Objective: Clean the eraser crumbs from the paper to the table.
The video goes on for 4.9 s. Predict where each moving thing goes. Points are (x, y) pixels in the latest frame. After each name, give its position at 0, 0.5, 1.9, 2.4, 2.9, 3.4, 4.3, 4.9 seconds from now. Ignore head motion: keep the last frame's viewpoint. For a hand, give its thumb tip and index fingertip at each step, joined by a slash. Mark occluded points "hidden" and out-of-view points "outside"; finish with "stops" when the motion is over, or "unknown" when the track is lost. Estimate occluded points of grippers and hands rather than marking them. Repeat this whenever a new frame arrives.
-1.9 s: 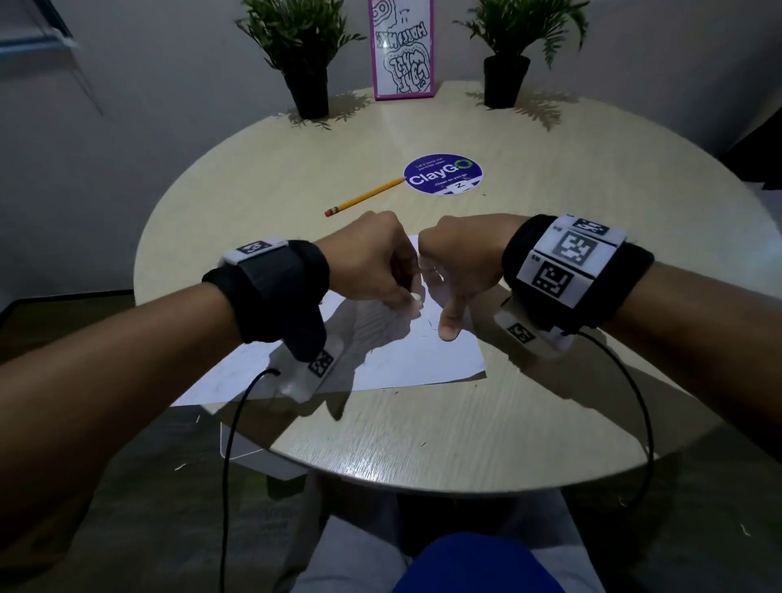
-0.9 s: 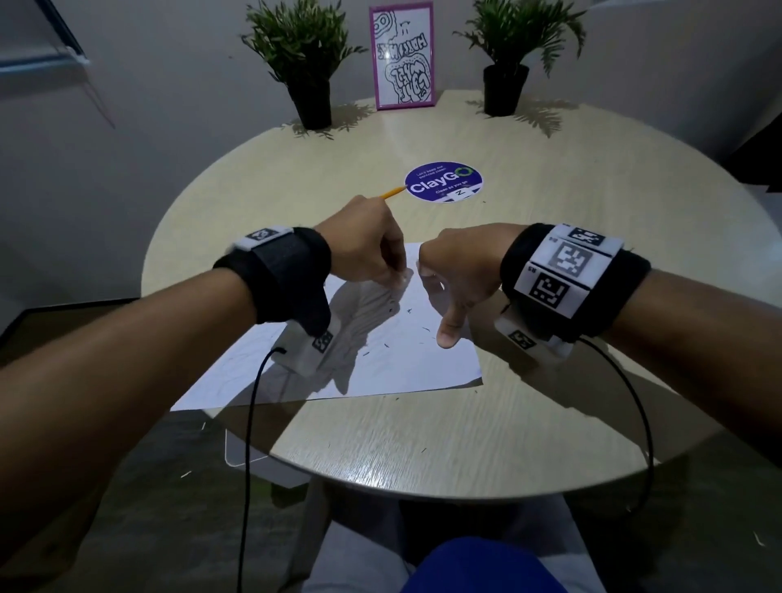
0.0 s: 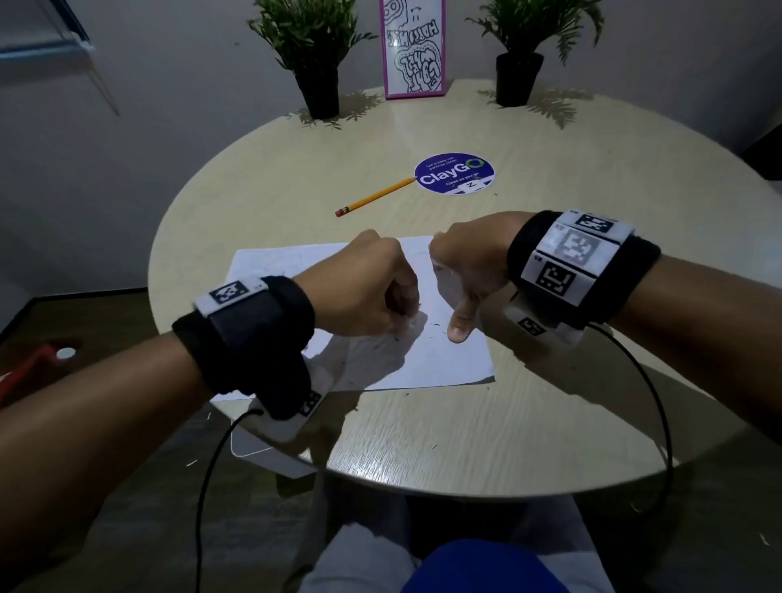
small white eraser: (409, 323) (412, 292) (403, 329) (406, 296) (409, 295) (412, 293) (409, 276) (407, 266)
left hand: (402, 325)/(411, 314) (408, 287)/(413, 281) (401, 329)/(407, 322) (405, 296)/(410, 287) (414, 266)/(415, 257) (408, 293)/(413, 286) (411, 277)/(414, 270) (412, 270)/(410, 257)
right hand: (448, 344)/(449, 277) (446, 343)/(451, 278) (450, 342)/(455, 284) (445, 343)/(457, 290) (446, 338)/(449, 277) (450, 340)/(460, 291) (449, 339)/(455, 282) (443, 344)/(464, 292)

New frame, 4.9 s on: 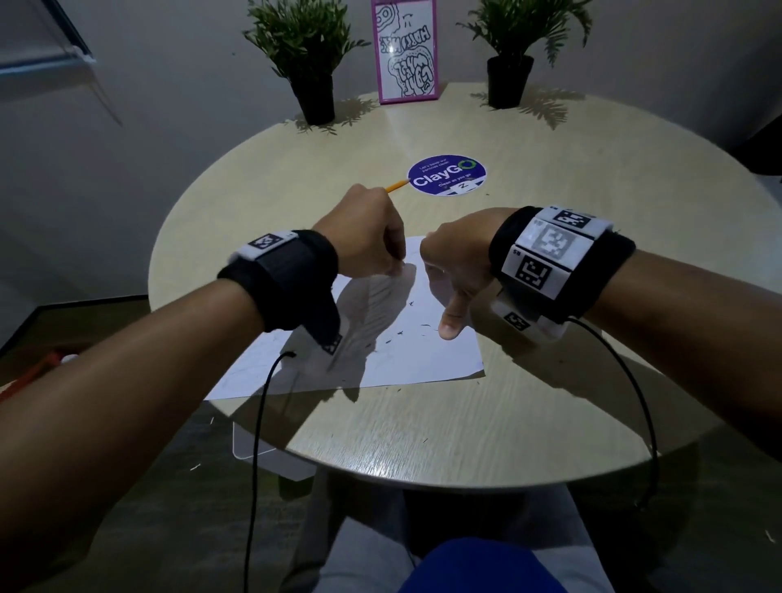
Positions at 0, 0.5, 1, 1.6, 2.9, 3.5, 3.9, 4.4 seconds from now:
small white eraser: (400, 265) (395, 303) (397, 300) (391, 308) (398, 338) (394, 326) (389, 308) (379, 295)
white paper sheet: (354, 312) (356, 312) (349, 292) stops
left hand: (404, 269)/(402, 257) (396, 302)/(400, 295) (390, 301)/(399, 292) (384, 308)/(393, 301) (390, 335)/(398, 330) (387, 321)/(395, 318) (384, 305)/(389, 302) (376, 294)/(379, 286)
right hand: (435, 342)/(456, 291) (429, 324)/(435, 271) (419, 332)/(423, 279) (419, 333)/(422, 272) (421, 334)/(421, 272) (419, 334)/(425, 279) (420, 334)/(423, 271) (419, 334)/(422, 268)

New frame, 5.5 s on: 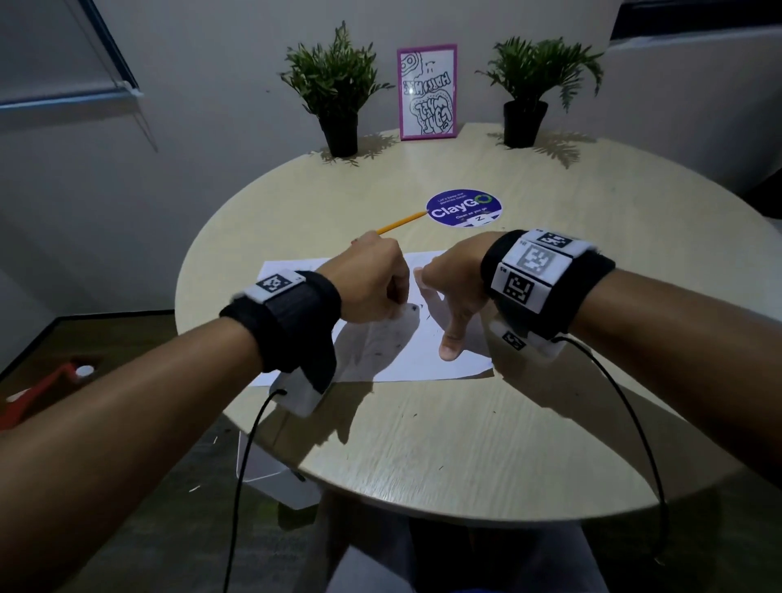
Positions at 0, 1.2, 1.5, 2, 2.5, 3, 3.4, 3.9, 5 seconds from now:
small white eraser: (402, 311) (404, 342) (402, 306) (400, 307) (395, 323) (390, 322) (391, 312) (396, 308) (394, 315)
left hand: (397, 308)/(400, 303) (393, 331)/(401, 335) (408, 301)/(401, 297) (397, 299)/(395, 299) (388, 308)/(392, 315) (387, 315)/(396, 312) (392, 307)/(396, 303) (391, 303)/(397, 300) (391, 311)/(396, 308)
right hand: (435, 359)/(439, 300) (440, 360)/(440, 300) (436, 358)/(443, 304) (434, 355)/(445, 305) (418, 353)/(426, 310) (418, 360)/(423, 306) (418, 364)/(422, 306) (421, 361)/(412, 300) (421, 367)/(430, 310)

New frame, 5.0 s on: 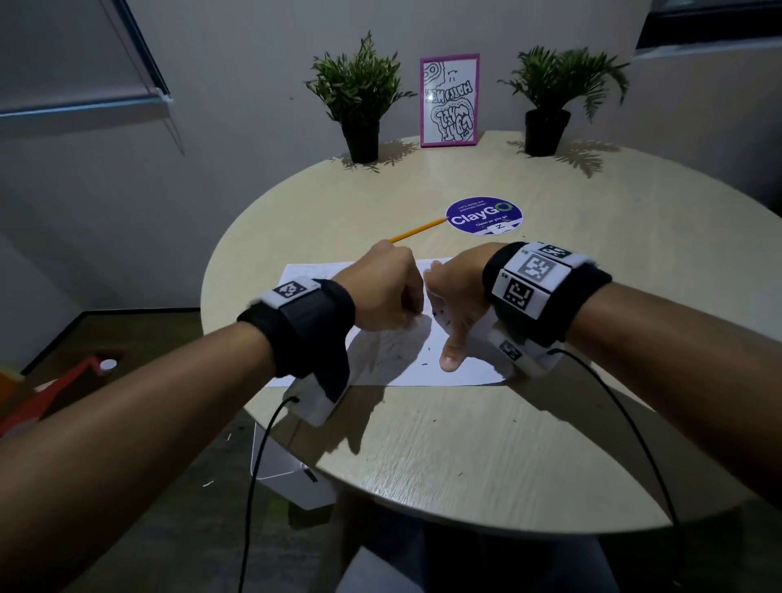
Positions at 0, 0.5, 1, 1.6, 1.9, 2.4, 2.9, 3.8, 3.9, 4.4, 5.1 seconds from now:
small white eraser: (414, 320) (410, 312) (413, 310) (413, 313) (408, 340) (403, 357) (403, 354) (406, 327) (408, 347) (394, 313) (392, 319)
left hand: (411, 316)/(416, 313) (406, 308)/(410, 306) (414, 308)/(414, 303) (408, 306)/(410, 306) (403, 337)/(411, 333) (396, 353)/(404, 349) (393, 346)/(401, 346) (401, 322)/(407, 319) (400, 339)/(407, 339) (393, 308)/(397, 304) (390, 314)/(400, 309)
right hand: (440, 373)/(450, 316) (439, 373)/(452, 318) (440, 374)/(448, 314) (440, 374)/(448, 317) (441, 374)/(446, 316) (442, 373)/(442, 308) (440, 372)/(440, 305) (439, 370)/(446, 313) (441, 371)/(443, 309) (436, 376)/(444, 310) (414, 353)/(411, 279)

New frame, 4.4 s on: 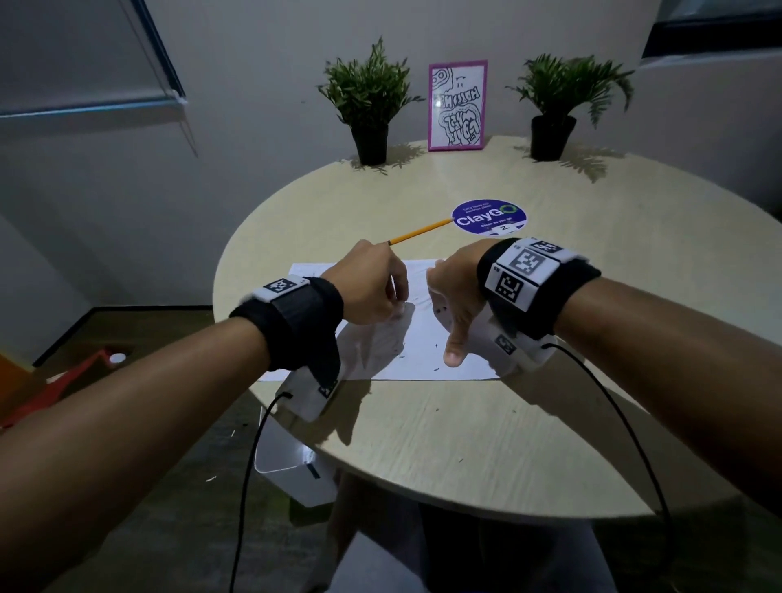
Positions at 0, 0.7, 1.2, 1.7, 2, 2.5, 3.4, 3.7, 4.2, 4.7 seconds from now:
small white eraser: (400, 308) (398, 314) (400, 317) (397, 320) (402, 326) (404, 313) (394, 330) (397, 339) (405, 343) (406, 346)
left hand: (398, 303)/(402, 299) (395, 308)/(406, 304) (397, 311)/(402, 311) (399, 316)/(396, 318) (399, 324)/(402, 325) (403, 314)/(409, 309) (400, 329)/(390, 326) (403, 332)/(396, 331) (415, 336)/(404, 332) (410, 341)/(404, 338)
right hand: (439, 368)/(448, 307) (418, 346)/(416, 277) (426, 346)/(423, 296) (424, 354)/(416, 283) (424, 347)/(423, 310) (418, 349)/(425, 305) (432, 355)/(409, 274) (436, 352)/(407, 255) (433, 358)/(406, 259) (440, 358)/(406, 262)

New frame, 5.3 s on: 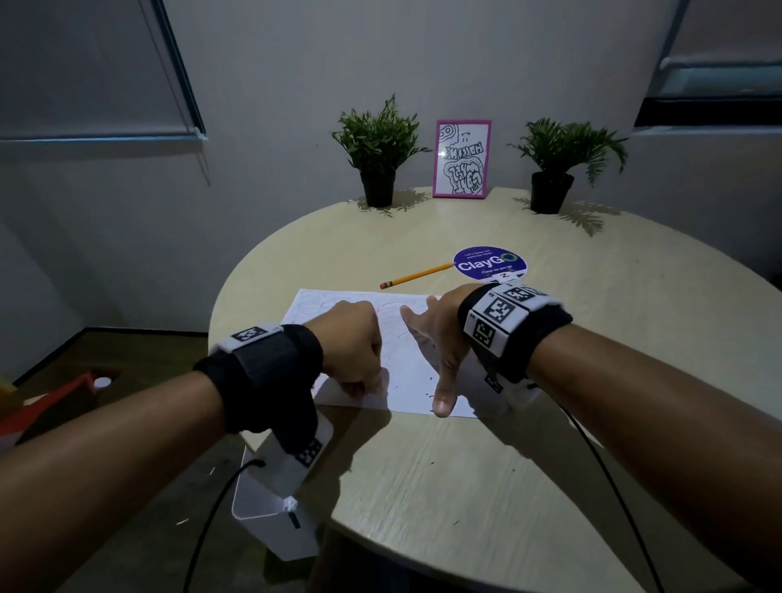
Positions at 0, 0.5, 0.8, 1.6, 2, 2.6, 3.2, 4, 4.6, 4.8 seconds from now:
small white eraser: (371, 389) (368, 385) (391, 372) (351, 389) (380, 377) (360, 374) (354, 373) (383, 352) (395, 360) (366, 365)
left hand: (375, 382)/(373, 378) (374, 383)/(368, 373) (396, 367)/(386, 362) (354, 387)/(348, 376) (392, 375)/(381, 364) (368, 372)/(358, 360) (364, 372)/(354, 359) (389, 346)/(381, 340) (405, 360)/(391, 344) (376, 366)/(362, 351)

